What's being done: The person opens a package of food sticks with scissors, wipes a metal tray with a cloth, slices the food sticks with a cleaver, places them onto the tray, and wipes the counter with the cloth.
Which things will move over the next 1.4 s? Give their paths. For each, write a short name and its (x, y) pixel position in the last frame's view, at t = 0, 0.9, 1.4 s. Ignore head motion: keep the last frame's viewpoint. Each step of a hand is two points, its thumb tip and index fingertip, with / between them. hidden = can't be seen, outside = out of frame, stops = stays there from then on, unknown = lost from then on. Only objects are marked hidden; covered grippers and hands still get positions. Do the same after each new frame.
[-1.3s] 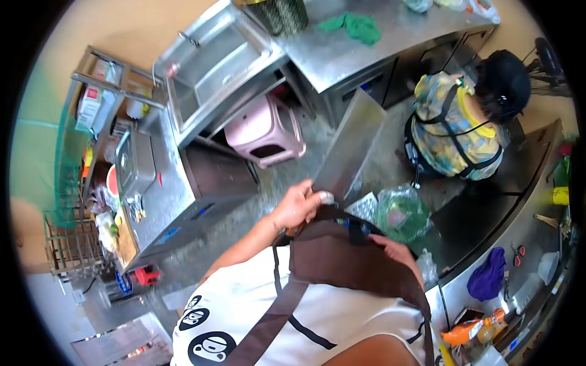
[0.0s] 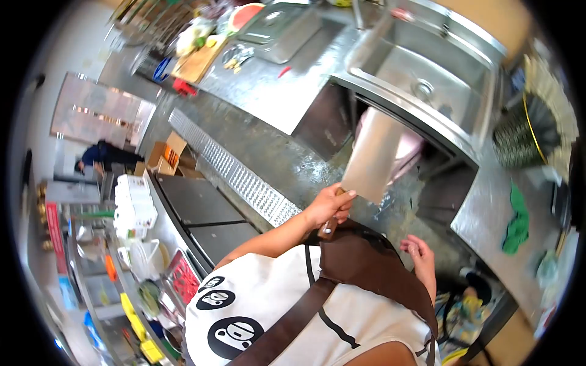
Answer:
steel cleaver with wooden handle: (368, 165) (262, 84) (293, 76)
left hand: (355, 193)/(352, 193) (262, 87)/(263, 91) (374, 64)/(360, 44)
right hand: (409, 246)/(409, 235) (367, 195)/(376, 192) (535, 245)/(542, 235)

